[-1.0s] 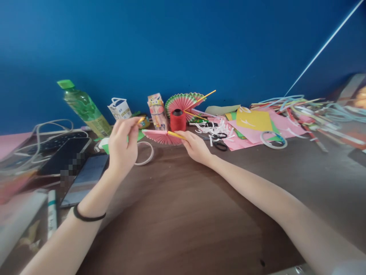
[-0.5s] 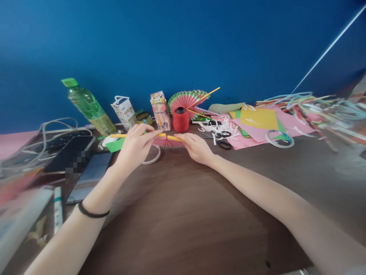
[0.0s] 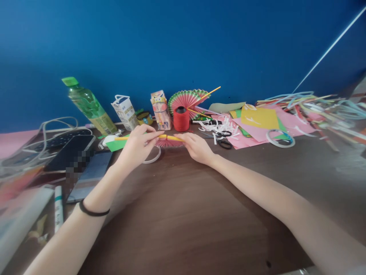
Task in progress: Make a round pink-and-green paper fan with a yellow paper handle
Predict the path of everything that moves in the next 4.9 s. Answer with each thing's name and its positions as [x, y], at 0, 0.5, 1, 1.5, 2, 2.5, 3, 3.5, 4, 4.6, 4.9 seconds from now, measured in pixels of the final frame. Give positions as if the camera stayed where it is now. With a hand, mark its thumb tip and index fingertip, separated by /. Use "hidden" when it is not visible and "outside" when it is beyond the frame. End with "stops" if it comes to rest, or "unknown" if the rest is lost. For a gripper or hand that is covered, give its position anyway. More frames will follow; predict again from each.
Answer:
yellow paper handle strip: [142, 137] [142, 138] [142, 138] [142, 138] [143, 138] [143, 139] [146, 140] [146, 141] [162, 131] [164, 154] [163, 132]
left hand: [157, 137]/[164, 133] [157, 138]/[164, 133] [158, 138]/[165, 134] [158, 138]/[165, 135] [157, 138]/[165, 134] [157, 138]/[165, 135] [160, 141]/[166, 131] [157, 140]/[164, 130] [161, 140]/[165, 129] [164, 153]/[171, 131] [173, 151]/[168, 129]
right hand: [184, 142]/[173, 136] [183, 143]/[173, 137] [183, 143]/[172, 136] [183, 143]/[173, 137] [183, 142]/[173, 136] [183, 142]/[173, 137] [184, 140]/[175, 134] [184, 141]/[174, 133] [179, 145]/[169, 129] [172, 152]/[168, 127] [171, 160]/[165, 131]

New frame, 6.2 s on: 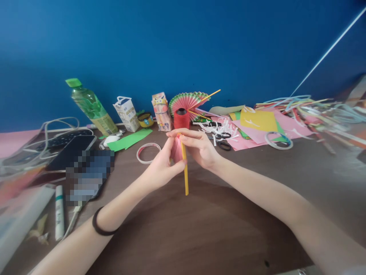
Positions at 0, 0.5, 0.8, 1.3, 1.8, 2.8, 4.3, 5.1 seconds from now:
pink-and-green pleated paper fan: [178, 149] [177, 149] [177, 148] [177, 147] [179, 146] [181, 147] [180, 148] [162, 134]
yellow paper handle strip: hidden hidden hidden hidden [175, 170] [181, 166] [175, 165] [159, 146]
left hand: [183, 161]/[184, 137] [182, 162]/[186, 143] [182, 160]/[184, 145] [184, 157]/[183, 144] [187, 154]/[185, 156] [193, 161]/[194, 152] [188, 160]/[188, 150] [171, 141]/[161, 133]
right hand: [179, 139]/[172, 135] [182, 135]/[185, 137] [180, 135]/[181, 135] [179, 131]/[179, 133] [180, 130]/[181, 132] [176, 132]/[175, 145] [179, 135]/[171, 139] [166, 164]/[174, 156]

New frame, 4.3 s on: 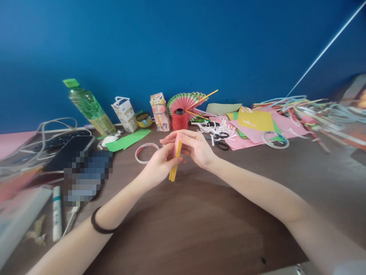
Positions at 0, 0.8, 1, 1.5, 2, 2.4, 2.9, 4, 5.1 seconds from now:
pink-and-green pleated paper fan: [178, 147] [160, 134] [162, 131] [166, 134] [175, 141] [165, 115] [166, 116] [166, 117] [164, 122]
yellow paper handle strip: [173, 165] [157, 146] [154, 142] [140, 133] [140, 153] [153, 141] [162, 143] [168, 145] [169, 149]
left hand: [186, 159]/[186, 149] [169, 141]/[159, 133] [165, 143]/[161, 129] [140, 136]/[143, 136] [152, 150]/[150, 155] [154, 141]/[156, 142] [162, 143]/[165, 141] [172, 149]/[172, 150] [170, 154]/[171, 152]
right hand: [176, 134]/[168, 139] [163, 163]/[172, 156] [173, 155]/[176, 151] [199, 123]/[192, 126] [201, 129]/[203, 133] [191, 132]/[192, 138] [173, 144]/[174, 151] [167, 149]/[176, 160] [167, 154]/[171, 163]

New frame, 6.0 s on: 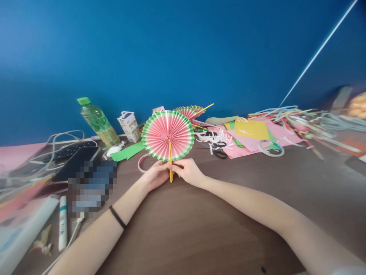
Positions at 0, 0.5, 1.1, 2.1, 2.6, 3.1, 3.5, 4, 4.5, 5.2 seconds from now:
pink-and-green pleated paper fan: [168, 136] [165, 135] [172, 115] [182, 103] [176, 110] [183, 117] stops
yellow paper handle strip: [170, 160] [169, 159] [183, 134] [193, 116] [187, 121] [196, 125] stops
left hand: [173, 165]/[174, 166] [173, 165]/[174, 165] [171, 161]/[170, 155] [172, 161]/[172, 159] [172, 162]/[173, 158] stops
right hand: [168, 166]/[174, 175] [168, 167]/[171, 174] [186, 142]/[186, 147] [199, 120]/[201, 122] [197, 125]/[196, 125] [206, 130]/[204, 131] [201, 130]/[202, 131] [203, 132]/[203, 130] [215, 130]/[212, 126] [243, 141]/[240, 140]

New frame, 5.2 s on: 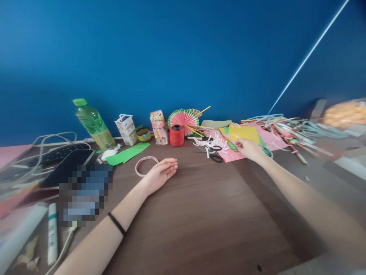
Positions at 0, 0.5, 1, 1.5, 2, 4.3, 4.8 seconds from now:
large pink paper sheet: [230, 154] [230, 154] [230, 154] [230, 153] [230, 153] [237, 161] [238, 160]
black-handled scissors: [212, 153] [212, 153] [212, 153] [212, 153] [212, 153] [218, 137] [217, 138]
left hand: [172, 164]/[174, 161] [173, 164]/[174, 160] [172, 164]/[174, 161] [172, 165]/[175, 161] [172, 164]/[175, 161] [230, 159]/[233, 159] [229, 156]/[235, 162]
right hand: [238, 146]/[235, 145] [253, 135]/[244, 135] [242, 149]/[237, 152] [227, 158]/[226, 158] [230, 155]/[230, 158] [217, 143]/[210, 140] [215, 144]/[210, 142]

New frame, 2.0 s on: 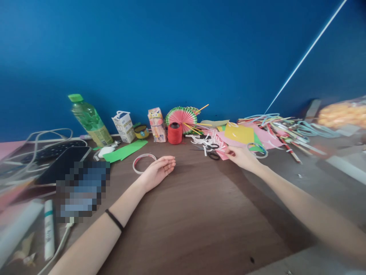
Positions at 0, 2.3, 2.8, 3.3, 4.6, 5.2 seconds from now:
large pink paper sheet: [226, 151] [233, 159] [234, 158] [232, 157] hidden [169, 177]
stack of yellow, green and pink papers: [241, 137] [241, 137] [241, 137] [241, 137] [250, 139] [249, 137]
black-handled scissors: [210, 150] [214, 136] [214, 137] [216, 136] stops
left hand: [169, 162]/[172, 158] [226, 157]/[229, 157] [225, 154]/[231, 160] [233, 158]/[241, 163] unknown
right hand: [226, 153]/[226, 156] [214, 141]/[207, 139] [212, 142]/[207, 140] [212, 141]/[211, 141] [242, 170]/[237, 163] [238, 163]/[234, 156]

